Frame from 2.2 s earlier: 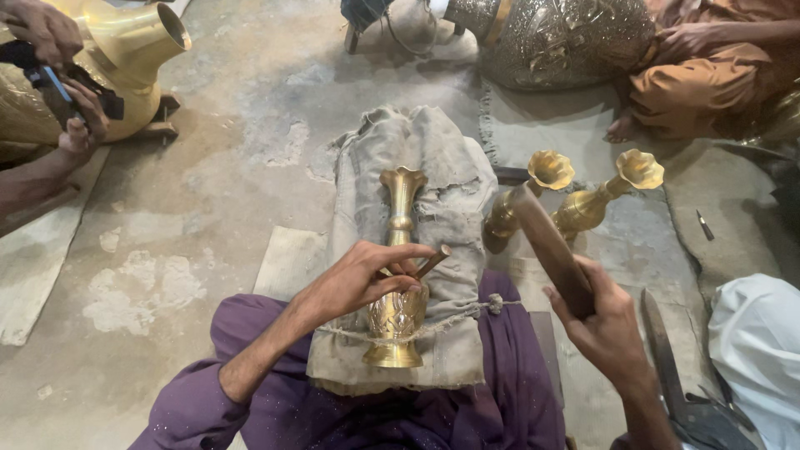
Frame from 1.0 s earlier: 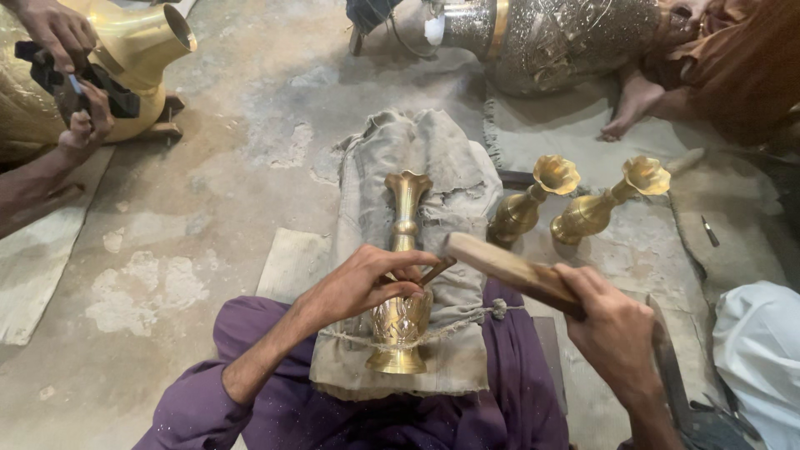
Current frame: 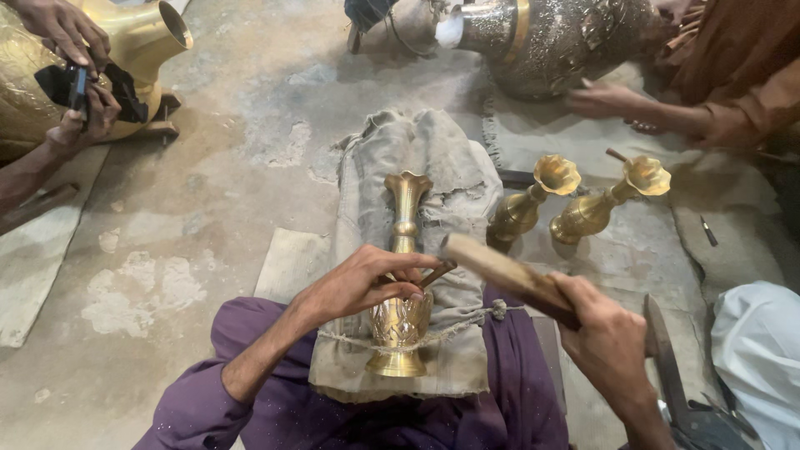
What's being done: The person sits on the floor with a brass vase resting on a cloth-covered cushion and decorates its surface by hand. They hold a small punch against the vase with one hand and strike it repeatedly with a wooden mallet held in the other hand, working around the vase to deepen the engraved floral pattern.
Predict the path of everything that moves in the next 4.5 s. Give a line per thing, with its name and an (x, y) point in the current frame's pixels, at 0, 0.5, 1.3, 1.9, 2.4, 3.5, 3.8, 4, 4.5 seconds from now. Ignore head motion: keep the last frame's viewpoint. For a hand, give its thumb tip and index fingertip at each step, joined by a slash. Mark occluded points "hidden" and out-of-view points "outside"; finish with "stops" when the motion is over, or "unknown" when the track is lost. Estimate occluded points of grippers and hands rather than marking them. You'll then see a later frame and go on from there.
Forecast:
wooden mallet: (525, 284) (528, 283) (589, 313) (525, 266) (531, 251) (521, 263) (536, 254) (522, 261) (522, 267)
small metal punch: (432, 276) (434, 275) (412, 241) (429, 256) (433, 262) stops
left hand: (420, 296)/(444, 258) (418, 294)/(445, 261) (408, 268)/(417, 229) (421, 283)/(434, 245) (422, 285)/(439, 248) stops
right hand: (552, 310)/(555, 275) (548, 322)/(548, 280) (515, 343)/(532, 323) (510, 334)/(520, 312) (520, 295)/(533, 275) (541, 290)/(542, 262) stops

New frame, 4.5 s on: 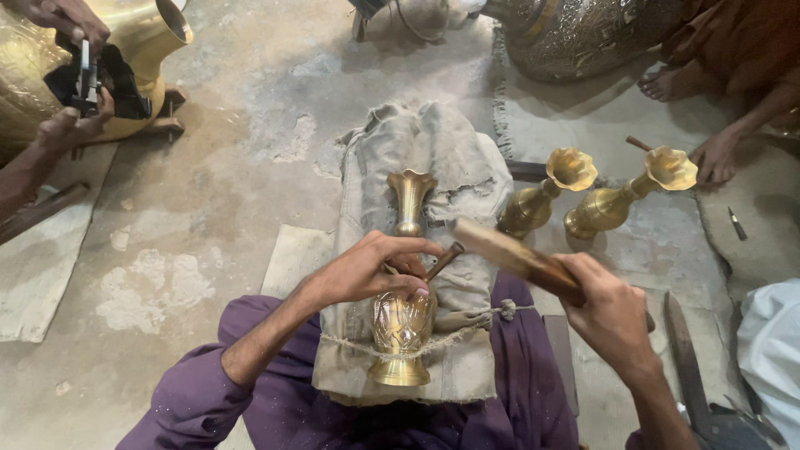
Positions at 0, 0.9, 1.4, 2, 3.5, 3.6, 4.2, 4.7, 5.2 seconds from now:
wooden mallet: (532, 266) (531, 268) (529, 268) (533, 262) (537, 270) (542, 254) (543, 266) (540, 267) (590, 252)
right hand: (550, 289)/(554, 259) (552, 292)/(553, 261) (551, 291)/(548, 263) (563, 294)/(559, 261) (573, 297)/(562, 261) (569, 288)/(567, 253) (560, 289)/(562, 261) (565, 290)/(563, 262) (560, 284)/(561, 256)

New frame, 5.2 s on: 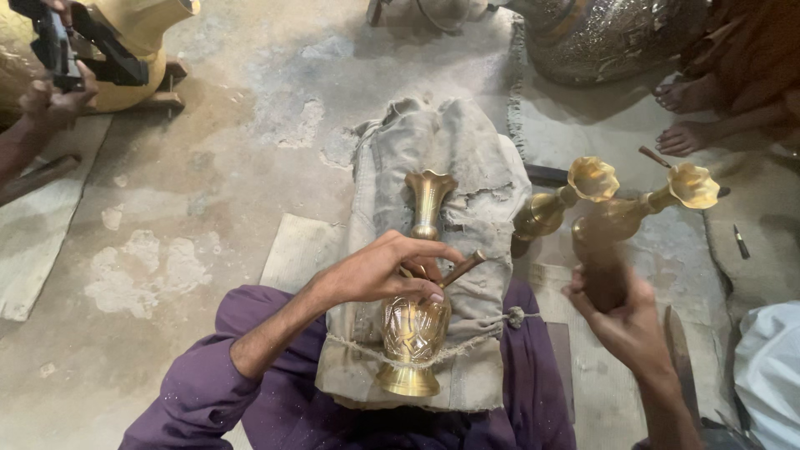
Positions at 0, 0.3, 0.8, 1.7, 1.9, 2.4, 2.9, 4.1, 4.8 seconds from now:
wooden mallet: (602, 265) (606, 261) (557, 275) (605, 263) (577, 271) (557, 274) (550, 276) (596, 257) (548, 275)

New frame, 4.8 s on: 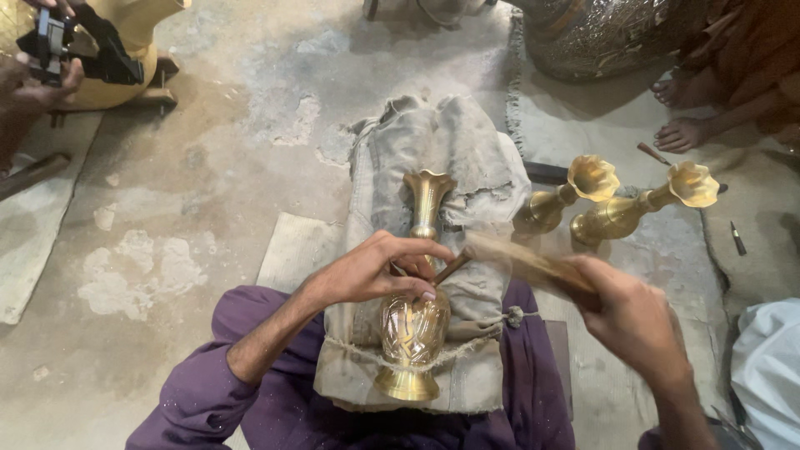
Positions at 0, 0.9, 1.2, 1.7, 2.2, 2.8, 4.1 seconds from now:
wooden mallet: (548, 274) (551, 259) (561, 252) (544, 295) (527, 327) (406, 356) (531, 282)
small metal punch: (449, 270) (445, 266) (440, 267) (398, 232) (346, 250) (316, 275) (445, 267)
left hand: (430, 290)/(454, 254) (426, 289)/(449, 253) (424, 289)/(448, 254) (399, 258)/(405, 218) (356, 272)/(351, 242) (329, 295)/(321, 265) (436, 295)/(447, 255)
right hand: (575, 290)/(572, 257) (573, 291)/(572, 260) (558, 292)/(559, 261) (529, 331)/(535, 304) (458, 364)/(477, 359) (431, 386)/(443, 367) (510, 345)/(528, 317)

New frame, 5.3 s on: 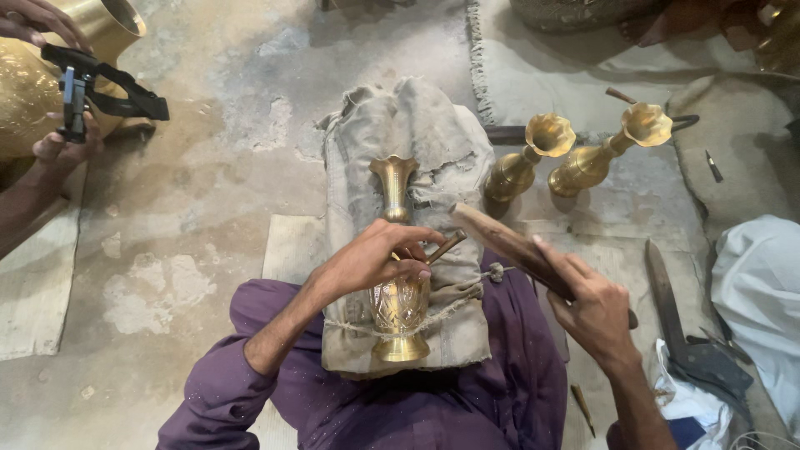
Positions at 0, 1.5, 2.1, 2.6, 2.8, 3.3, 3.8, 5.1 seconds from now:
wooden mallet: (525, 255) (523, 253) (529, 258) (549, 232) (530, 247) (551, 289) (527, 218) (524, 224)
small metal punch: (440, 252) (433, 241) (431, 243) (430, 241) (429, 246) (410, 227) (421, 229) (419, 228)
left hand: (427, 272)/(444, 239) (422, 266)/(433, 231) (420, 267)/(433, 231) (420, 265)/(432, 228) (419, 268)/(432, 231) (410, 251)/(410, 215) (414, 255)/(424, 218) (414, 255)/(420, 217)
right hand: (545, 287)/(545, 235) (540, 286)/(538, 231) (550, 287)/(538, 232) (548, 278)/(551, 222) (552, 287)/(540, 230) (486, 321)/(499, 288) (521, 271)/(533, 221) (551, 252)/(532, 199)

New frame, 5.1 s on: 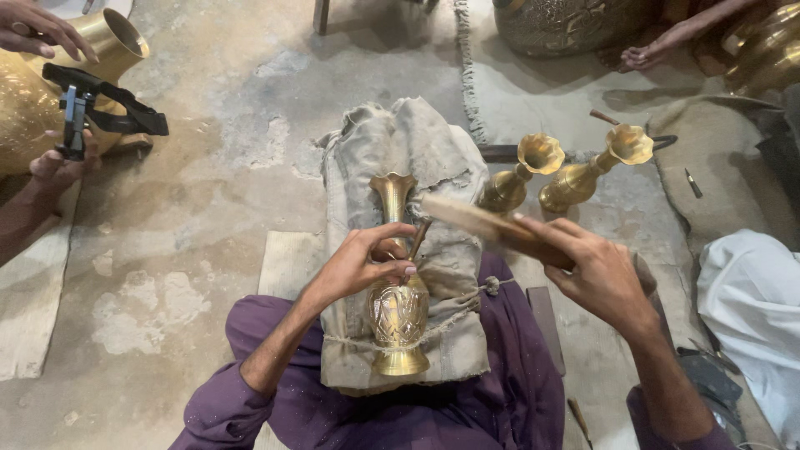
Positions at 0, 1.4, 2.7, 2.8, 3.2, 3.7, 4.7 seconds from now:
wooden mallet: (519, 238) (522, 202) (516, 242) (537, 224) (515, 242) (535, 232) (538, 227)

